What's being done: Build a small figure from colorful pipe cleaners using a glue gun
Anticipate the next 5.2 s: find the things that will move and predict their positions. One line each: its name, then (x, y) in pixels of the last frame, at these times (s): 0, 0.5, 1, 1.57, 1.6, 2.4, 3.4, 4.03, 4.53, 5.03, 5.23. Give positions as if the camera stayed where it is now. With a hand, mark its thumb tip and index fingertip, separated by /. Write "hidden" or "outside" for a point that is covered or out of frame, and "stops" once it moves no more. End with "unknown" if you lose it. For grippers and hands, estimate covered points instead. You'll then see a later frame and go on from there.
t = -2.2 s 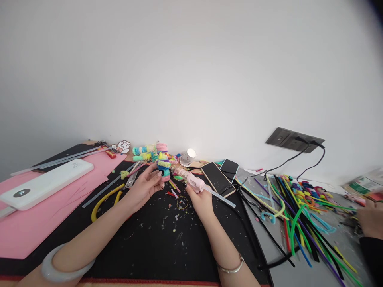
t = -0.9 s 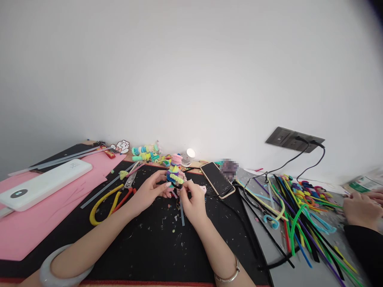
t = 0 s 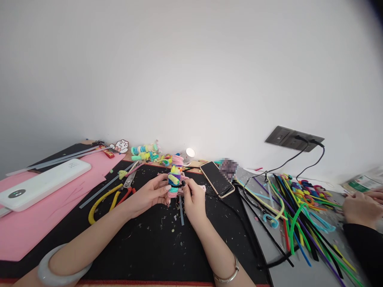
right hand: (185, 184)/(179, 189) (185, 185)/(176, 184) (184, 184)/(178, 187) (183, 182)/(182, 190) (183, 182)/(181, 189) (181, 181)/(180, 190) (179, 182)/(179, 187) (179, 182)/(179, 190) (179, 182)/(178, 189) (178, 184)/(178, 190) (178, 185)/(177, 190)

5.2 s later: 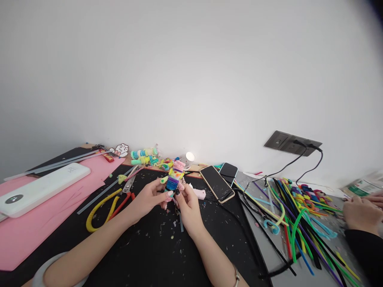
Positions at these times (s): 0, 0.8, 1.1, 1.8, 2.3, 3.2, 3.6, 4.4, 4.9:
colorful pipe cleaner figure: (175, 177) (174, 177) (173, 176) (166, 172) (160, 165) (160, 165) (160, 165) (161, 166) (170, 173)
pink glue gun: (191, 191) (191, 191) (191, 191) (184, 189) (196, 181) (193, 186) (194, 186) (189, 184) (183, 189)
left hand: (175, 192)/(175, 186) (173, 192)/(171, 186) (172, 191)/(170, 187) (166, 183)/(168, 178) (162, 178)/(162, 175) (163, 179)/(162, 175) (163, 179)/(162, 174) (163, 179)/(163, 174) (171, 187)/(172, 179)
right hand: (177, 190)/(177, 195) (177, 192)/(177, 199) (178, 197)/(175, 203) (193, 197)/(190, 183) (190, 186)/(188, 180) (182, 189)/(180, 182) (183, 188)/(181, 180) (188, 189)/(187, 184) (181, 195)/(182, 186)

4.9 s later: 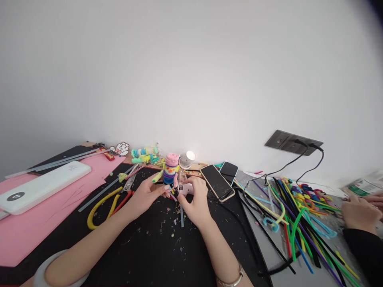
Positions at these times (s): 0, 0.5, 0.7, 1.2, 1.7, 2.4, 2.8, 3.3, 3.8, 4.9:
colorful pipe cleaner figure: (171, 171) (176, 177) (177, 177) (168, 170) (167, 170) (166, 168) stops
left hand: (171, 185)/(172, 177) (175, 192)/(177, 182) (175, 193)/(179, 184) (169, 182)/(172, 177) (170, 182)/(172, 175) (169, 181)/(172, 174) (167, 180)/(170, 175) (167, 182)/(170, 176) (168, 181)/(166, 172) (168, 181)/(165, 175)
right hand: (181, 193)/(183, 184) (179, 191)/(184, 193) (179, 190)/(185, 192) (178, 195)/(171, 184) (177, 194)/(170, 182) (176, 193)/(170, 179) (177, 197)/(170, 181) (177, 197)/(169, 181) (174, 199)/(170, 179) (172, 196)/(168, 178)

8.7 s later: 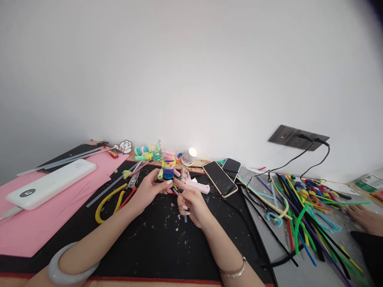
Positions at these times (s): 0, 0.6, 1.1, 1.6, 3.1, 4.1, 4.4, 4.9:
right hand: (179, 190)/(172, 179) (179, 191)/(172, 179) (179, 192)/(172, 179) (179, 192)/(172, 179) (179, 193)/(171, 179) (188, 184)/(189, 182) (191, 183)/(191, 182) (188, 184)/(187, 182)

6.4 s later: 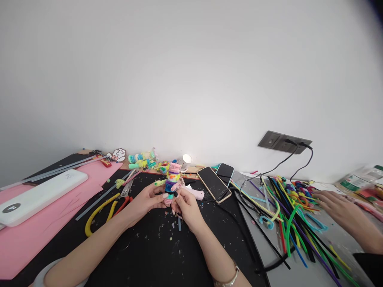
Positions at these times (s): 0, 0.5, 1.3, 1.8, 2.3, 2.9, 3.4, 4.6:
bunch of long pipe cleaners: (290, 218) (290, 218) (290, 218) (290, 218) (290, 218) (290, 218) (290, 218) (268, 207)
right hand: (174, 191)/(175, 202) (175, 192)/(175, 202) (174, 191)/(175, 201) (175, 191)/(174, 201) (175, 191)/(175, 202) (174, 191)/(175, 201) (174, 191)/(174, 202) (266, 219)/(274, 214)

